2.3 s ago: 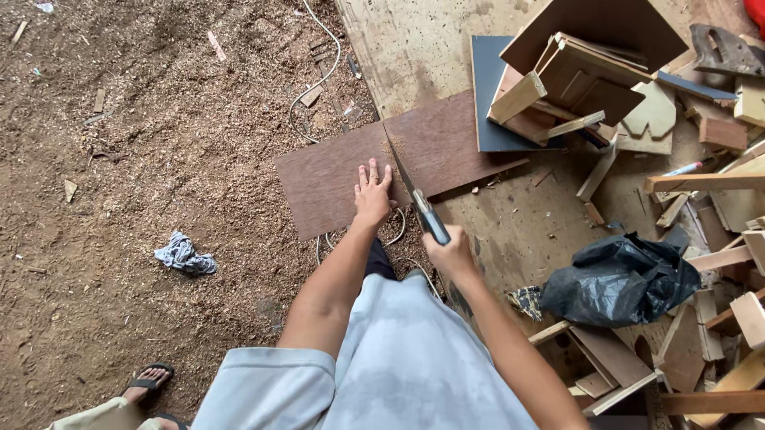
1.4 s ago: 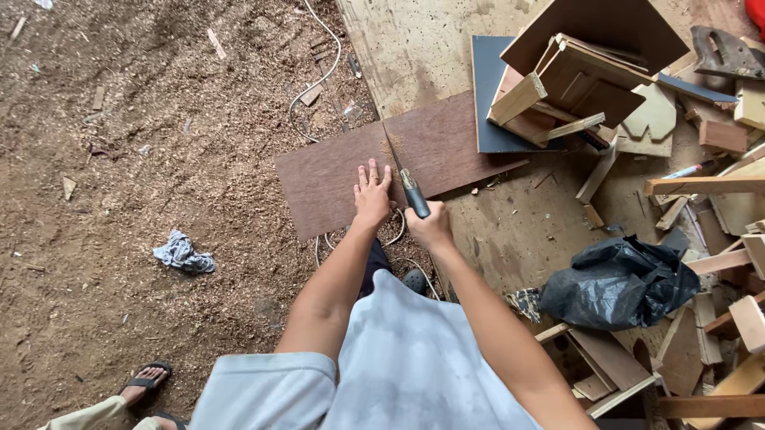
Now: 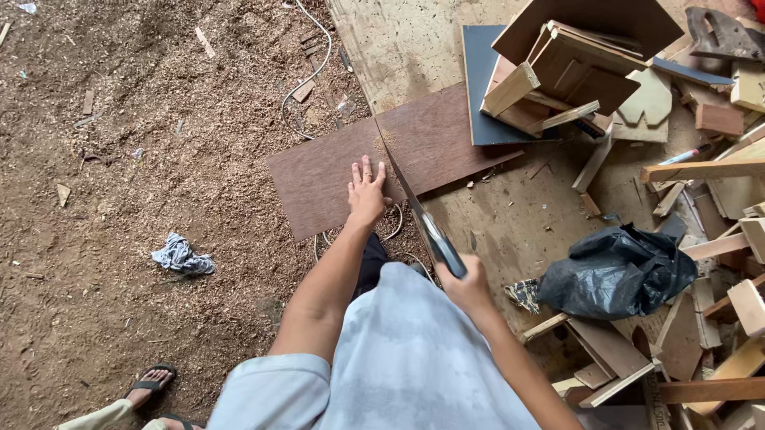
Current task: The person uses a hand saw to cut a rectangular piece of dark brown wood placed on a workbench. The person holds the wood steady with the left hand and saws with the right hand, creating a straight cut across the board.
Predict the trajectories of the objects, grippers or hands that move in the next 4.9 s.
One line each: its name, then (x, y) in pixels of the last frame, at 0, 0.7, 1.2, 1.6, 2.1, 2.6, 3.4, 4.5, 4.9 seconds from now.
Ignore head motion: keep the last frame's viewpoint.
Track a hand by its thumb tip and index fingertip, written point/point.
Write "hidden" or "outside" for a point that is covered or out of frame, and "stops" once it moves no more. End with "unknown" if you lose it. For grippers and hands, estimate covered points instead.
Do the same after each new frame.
hand saw with black handle: (423, 215) (407, 184) (429, 217) (426, 210) (406, 181) (427, 220) (429, 229) (436, 238) (414, 184)
right hand: (440, 262)/(448, 278) (422, 223)/(426, 235) (445, 265)/(453, 279) (444, 252)/(452, 266) (415, 216)/(422, 229) (448, 268)/(453, 280) (446, 277)/(453, 290) (455, 283)/(461, 293) (428, 220)/(430, 231)

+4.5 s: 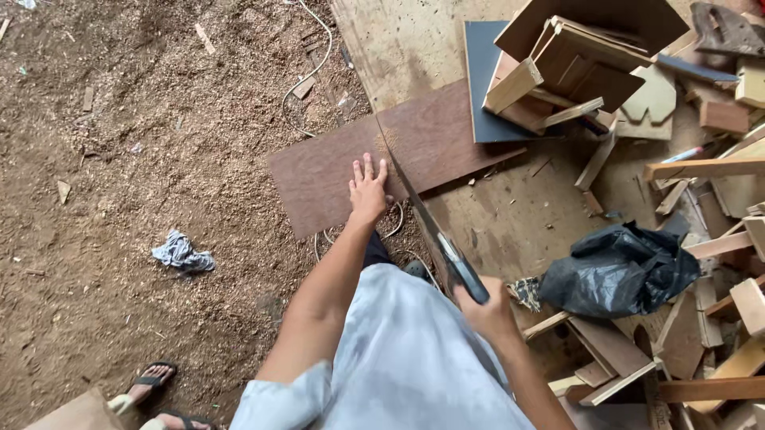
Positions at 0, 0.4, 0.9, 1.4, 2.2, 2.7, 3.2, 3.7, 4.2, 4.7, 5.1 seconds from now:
hand saw with black handle: (438, 234) (416, 180) (417, 190) (432, 201) (441, 231) (403, 167) (436, 222) (402, 163) (424, 208) (422, 188) (402, 162)
right hand: (456, 280)/(463, 290) (430, 216)/(432, 228) (430, 232)/(436, 248) (450, 242)/(457, 255) (458, 281)/(467, 295) (414, 201)/(418, 214) (454, 272)/(460, 285) (411, 195)/(414, 208) (440, 253)/(447, 268) (436, 224)/(438, 235) (409, 192)/(416, 204)

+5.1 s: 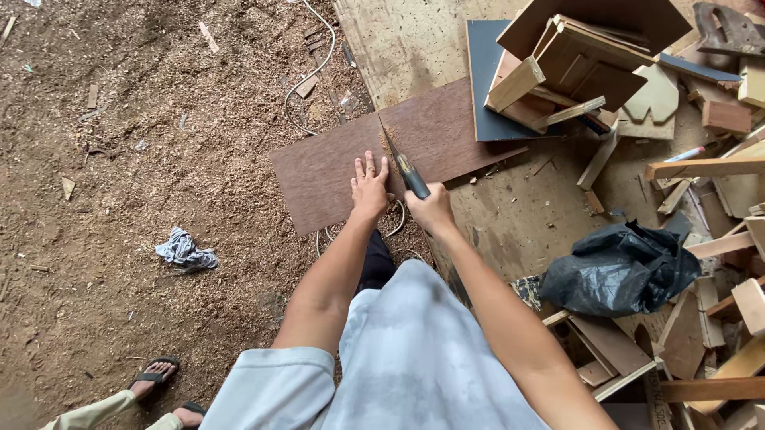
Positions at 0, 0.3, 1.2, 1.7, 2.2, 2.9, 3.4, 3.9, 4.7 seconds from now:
hand saw with black handle: (403, 164) (433, 225) (424, 206) (411, 177) (417, 193) (404, 158) (434, 224) (400, 161) (429, 226)
right hand: (409, 193)/(416, 206) (451, 277)/(460, 294) (438, 251)/(445, 266) (424, 211)/(426, 223) (429, 237)/(436, 251) (413, 184)/(416, 194) (452, 272)/(460, 288) (409, 188)/(413, 201) (447, 275)/(455, 291)

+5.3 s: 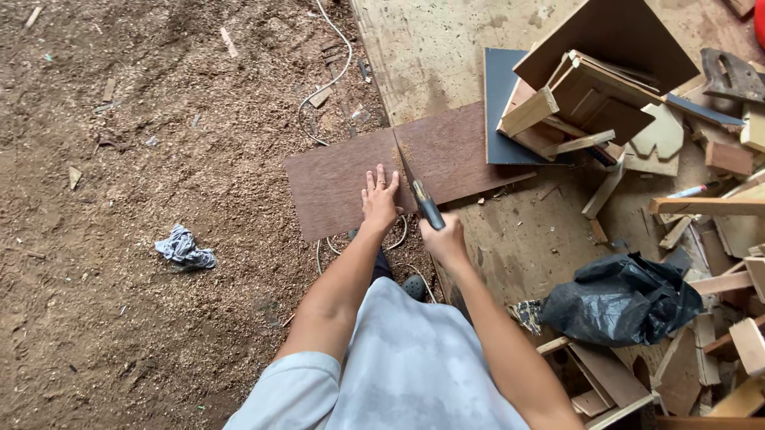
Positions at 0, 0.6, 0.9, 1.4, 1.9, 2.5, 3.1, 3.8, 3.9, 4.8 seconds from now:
hand saw with black handle: (417, 186) (428, 213) (410, 176) (446, 249) (415, 180) (451, 271) (421, 189) (437, 228) (427, 202) (441, 245)
right hand: (424, 223)/(428, 234) (440, 258)/(446, 273) (417, 201)/(421, 212) (459, 297)/(465, 312) (420, 206)/(423, 217) (466, 325)/(474, 338) (426, 226)/(428, 238) (448, 268)/(452, 284) (437, 239)/(439, 254) (456, 290)/(460, 306)

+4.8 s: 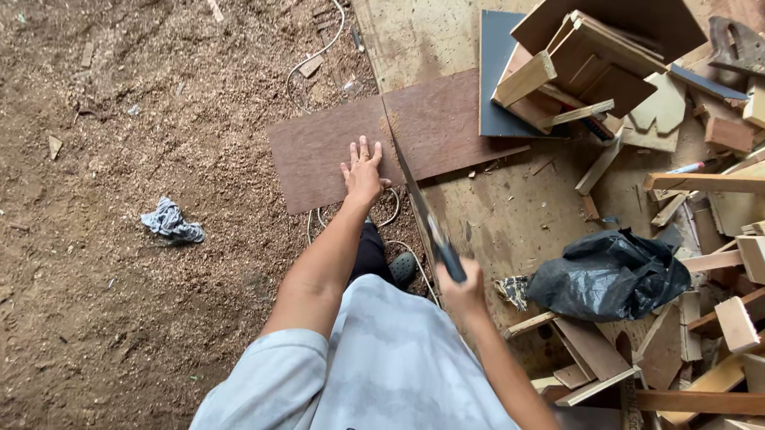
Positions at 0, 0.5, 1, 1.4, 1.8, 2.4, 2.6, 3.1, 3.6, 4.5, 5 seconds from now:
hand saw with black handle: (428, 217) (409, 179) (435, 229) (403, 150) (429, 213) (409, 170) (412, 176) (432, 235) (410, 166) (406, 162) (436, 237)
right hand: (441, 264)/(445, 281) (416, 225)/(415, 235) (450, 280)/(457, 294) (410, 179)/(414, 192) (440, 262)/(446, 276) (417, 208)/(418, 220) (418, 217)/(420, 231) (445, 286)/(450, 300) (418, 208)/(420, 220) (414, 198)/(417, 212) (448, 289)/(453, 300)

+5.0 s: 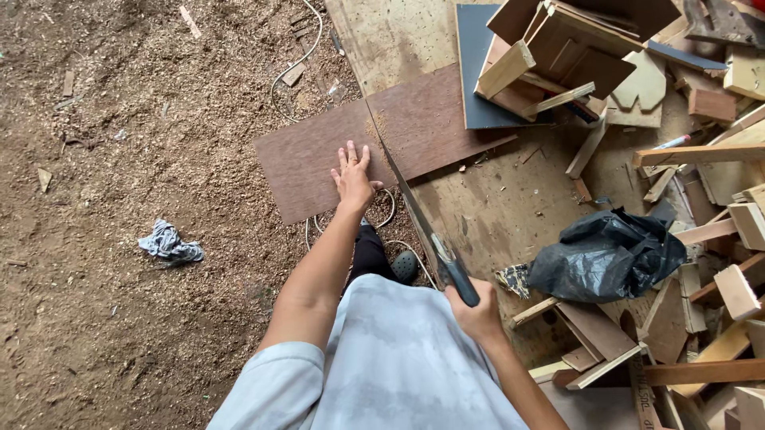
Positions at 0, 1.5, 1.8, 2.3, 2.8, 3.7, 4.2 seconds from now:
hand saw with black handle: (432, 234) (398, 159) (405, 179) (426, 222) (406, 178) (409, 201) (440, 251)
right hand: (448, 284)/(454, 295) (410, 195)/(413, 209) (415, 221)/(420, 235) (440, 268)/(445, 284) (415, 220)/(419, 234) (417, 243)/(425, 259) (455, 300)/(462, 311)

